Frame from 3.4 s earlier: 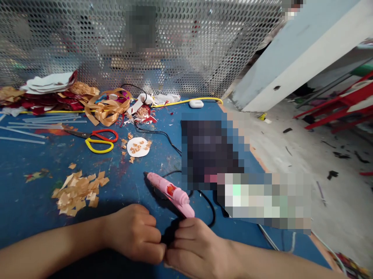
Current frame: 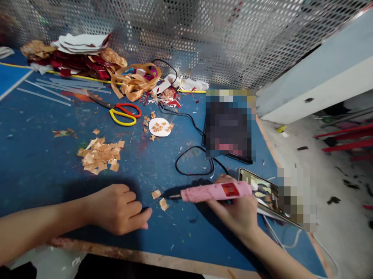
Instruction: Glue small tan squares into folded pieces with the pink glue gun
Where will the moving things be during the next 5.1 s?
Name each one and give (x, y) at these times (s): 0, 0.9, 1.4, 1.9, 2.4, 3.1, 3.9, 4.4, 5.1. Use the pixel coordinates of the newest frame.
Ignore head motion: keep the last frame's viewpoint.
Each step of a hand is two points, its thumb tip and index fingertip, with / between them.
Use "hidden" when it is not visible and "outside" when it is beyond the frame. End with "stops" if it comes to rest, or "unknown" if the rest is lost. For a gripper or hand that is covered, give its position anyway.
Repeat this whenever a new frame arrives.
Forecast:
pink glue gun: hidden (203, 204) (203, 205) (203, 203) (199, 200) (217, 189) (187, 175) stops
small tan square: (164, 204) (164, 204) (164, 204) (164, 204) (164, 204) (164, 204) (164, 204) (164, 204) (163, 212)
left hand: (149, 221)/(150, 209) (147, 231)/(160, 206) (149, 230)/(159, 206) (150, 229)/(160, 206) (152, 228)/(158, 206) (151, 224)/(158, 207) (149, 224)/(159, 207) (151, 224)/(156, 208) (164, 212)/(161, 220)

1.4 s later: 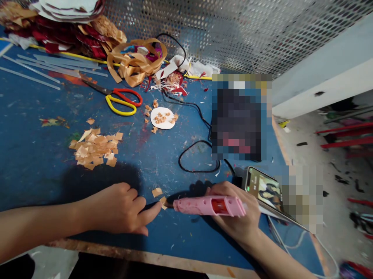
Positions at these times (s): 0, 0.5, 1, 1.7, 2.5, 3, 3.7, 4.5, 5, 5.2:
pink glue gun: (207, 205) (207, 203) (203, 200) (226, 191) (191, 172) stops
small tan square: (164, 202) (164, 202) (164, 202) (164, 202) (164, 202) (164, 202) (163, 214) (163, 218) (177, 214) (177, 213)
left hand: (147, 229)/(159, 204) (149, 229)/(160, 204) (151, 229)/(158, 205) (151, 224)/(158, 205) (148, 224)/(159, 206) (150, 224)/(155, 207) (165, 216)/(161, 221) (168, 216)/(160, 221) (185, 214)/(173, 219) (183, 212)/(171, 218)
right hand: (207, 194)/(209, 199) (210, 193)/(210, 198) (212, 191)/(210, 198) (214, 188)/(217, 188) (180, 221)/(171, 210) (169, 212)/(168, 207) (182, 234)/(170, 218) (184, 234)/(173, 229) (192, 225)/(183, 224) (192, 224)/(182, 221)

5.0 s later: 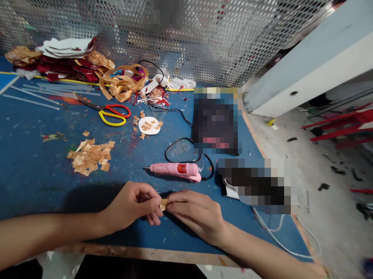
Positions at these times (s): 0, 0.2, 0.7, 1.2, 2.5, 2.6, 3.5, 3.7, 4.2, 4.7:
left hand: (168, 202)/(160, 210) (166, 200)/(158, 210) (166, 205)/(159, 212) (161, 208)/(164, 204) (155, 209)/(158, 214) (155, 209)/(158, 214) (157, 207)/(159, 212) stops
right hand: (175, 212)/(167, 212) (175, 211)/(166, 208) (174, 212)/(168, 213) (173, 208)/(169, 209) (168, 214)/(171, 221) (168, 212)/(170, 218) (169, 213)/(175, 218) (168, 212)/(174, 219) (168, 208)/(179, 217) (167, 206)/(180, 214)

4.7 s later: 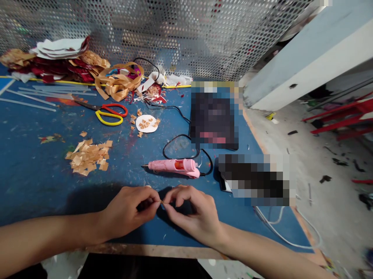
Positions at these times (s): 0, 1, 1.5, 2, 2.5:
small tan square: (161, 202) (161, 200) (162, 204) (161, 203) (151, 172)
left hand: (157, 203)/(158, 207) (158, 199)/(158, 204) (157, 204)/(159, 208) (156, 204)/(160, 207) (147, 170)/(150, 175)
right hand: (165, 203)/(178, 210) (166, 200)/(165, 201) (166, 205)/(167, 204) (163, 202)/(164, 203) (166, 211)/(164, 210)

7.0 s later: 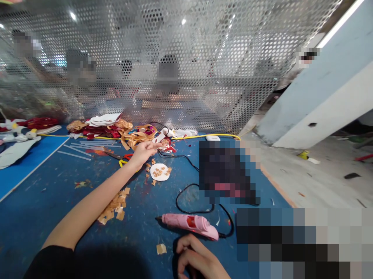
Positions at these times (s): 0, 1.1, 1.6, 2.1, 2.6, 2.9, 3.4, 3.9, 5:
pink glue gun: (188, 223) (188, 223) (188, 223) (207, 231) (204, 266) (205, 267) (203, 266) (181, 250) (200, 229)
left hand: (157, 151)/(147, 150) (163, 143)/(164, 159) (163, 167)/(163, 170) (150, 274)/(154, 259) (152, 274)/(161, 252) (148, 264)/(161, 252) (145, 261)/(161, 254) (145, 264)/(161, 256) (151, 267)/(162, 248)

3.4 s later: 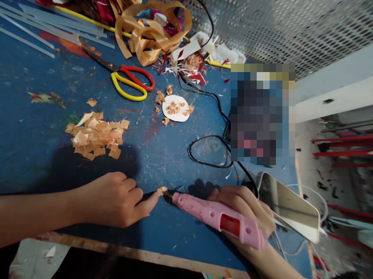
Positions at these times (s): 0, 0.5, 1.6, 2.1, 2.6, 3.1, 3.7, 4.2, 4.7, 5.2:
pink glue gun: (216, 218) (210, 215) (220, 183) (221, 184) (223, 155) (208, 153) stops
small tan square: (162, 190) (162, 191) (166, 190) (168, 189) (168, 190) (195, 201) (203, 201) (191, 203) stops
left hand: (140, 200)/(159, 195) (140, 202)/(158, 196) (148, 208)/(162, 191) (153, 206)/(165, 190) (164, 197)/(168, 193) (194, 193)/(186, 197) (205, 202)/(192, 199) (183, 203)/(181, 201) (180, 202)/(178, 203) (179, 202)/(182, 204)
right hand: (218, 197)/(210, 202) (235, 195)/(233, 208) (202, 181)/(213, 183) (203, 181)/(214, 182) (215, 169)/(221, 164) (240, 206)/(261, 209) (205, 212)/(199, 208) (195, 209)/(193, 213) (191, 207)/(190, 213) (191, 206)/(189, 211)

